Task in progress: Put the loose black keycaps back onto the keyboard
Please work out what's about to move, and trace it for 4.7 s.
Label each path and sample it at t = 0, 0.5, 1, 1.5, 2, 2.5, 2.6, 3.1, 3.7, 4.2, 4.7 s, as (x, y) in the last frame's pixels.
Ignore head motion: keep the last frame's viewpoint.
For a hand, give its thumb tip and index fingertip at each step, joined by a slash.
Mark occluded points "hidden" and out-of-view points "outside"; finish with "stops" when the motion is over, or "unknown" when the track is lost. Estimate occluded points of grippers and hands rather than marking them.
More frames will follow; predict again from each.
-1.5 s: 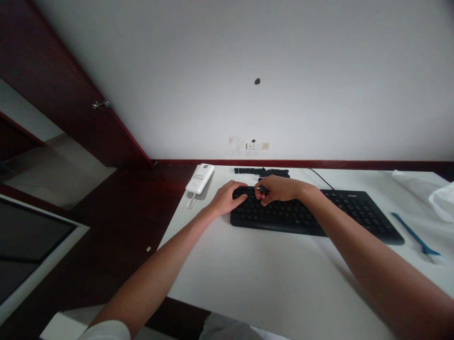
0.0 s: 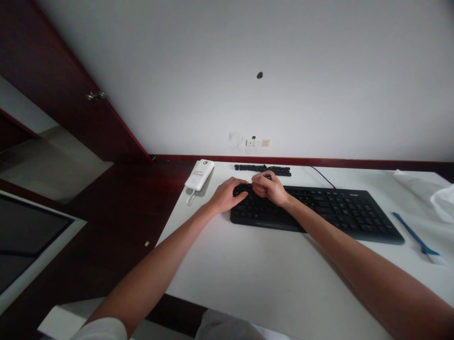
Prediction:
small black and metal key tool: (267, 177) (259, 183) (265, 179) (270, 175) (265, 180) (268, 177) (268, 176) (265, 185) stops
right hand: (252, 179)/(267, 188) (244, 187)/(259, 196) (263, 169)/(276, 178) (255, 177)/(270, 185) (251, 182)/(265, 193) (253, 179)/(267, 188) (253, 177)/(268, 186) (259, 195)/(260, 196) (265, 194)/(266, 195) (268, 195)/(268, 198) (268, 195)/(268, 199)

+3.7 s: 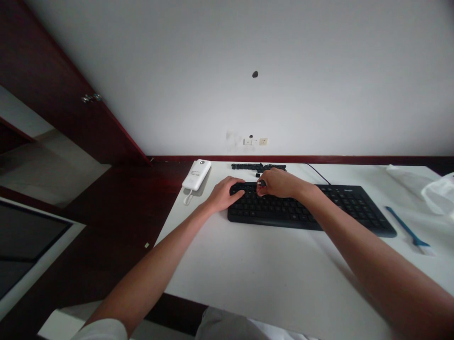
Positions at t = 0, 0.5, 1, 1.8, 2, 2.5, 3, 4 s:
small black and metal key tool: (261, 183) (259, 183) (261, 182) (259, 182) (259, 185) (257, 187) (256, 187) (263, 172)
right hand: (261, 192)/(262, 193) (264, 193)/(264, 195) (264, 193)/(264, 197) (261, 194)/(263, 196) (262, 193)/(262, 196) (259, 192)/(259, 190) (259, 193)/(257, 190) (260, 175)/(258, 174)

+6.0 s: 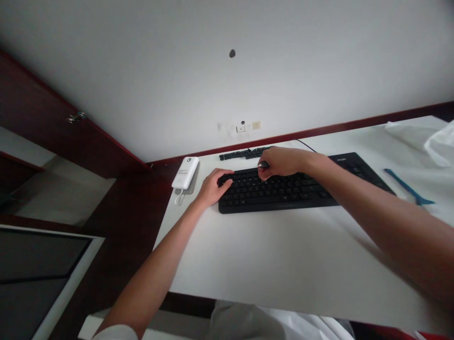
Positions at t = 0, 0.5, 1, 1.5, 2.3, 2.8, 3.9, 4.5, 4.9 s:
small black and metal key tool: (263, 165) (258, 167) (257, 167) (257, 169) (259, 169) (256, 175) (255, 175) (261, 161) (257, 162)
right hand: (264, 177)/(264, 174) (258, 176)/(259, 179) (257, 177)/(255, 181) (254, 181)/(255, 182) (255, 181)/(255, 182) (256, 180)/(255, 184) (255, 181)/(255, 184) (255, 174)/(257, 173) (248, 144)/(268, 152)

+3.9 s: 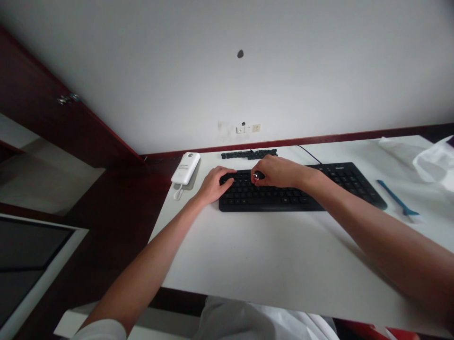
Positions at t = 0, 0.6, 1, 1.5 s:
small black and metal key tool: (258, 176) (267, 162) (262, 163) (257, 164)
right hand: (258, 181)/(257, 184) (259, 174)/(261, 173) (256, 144)/(275, 153) (241, 164)/(255, 177)

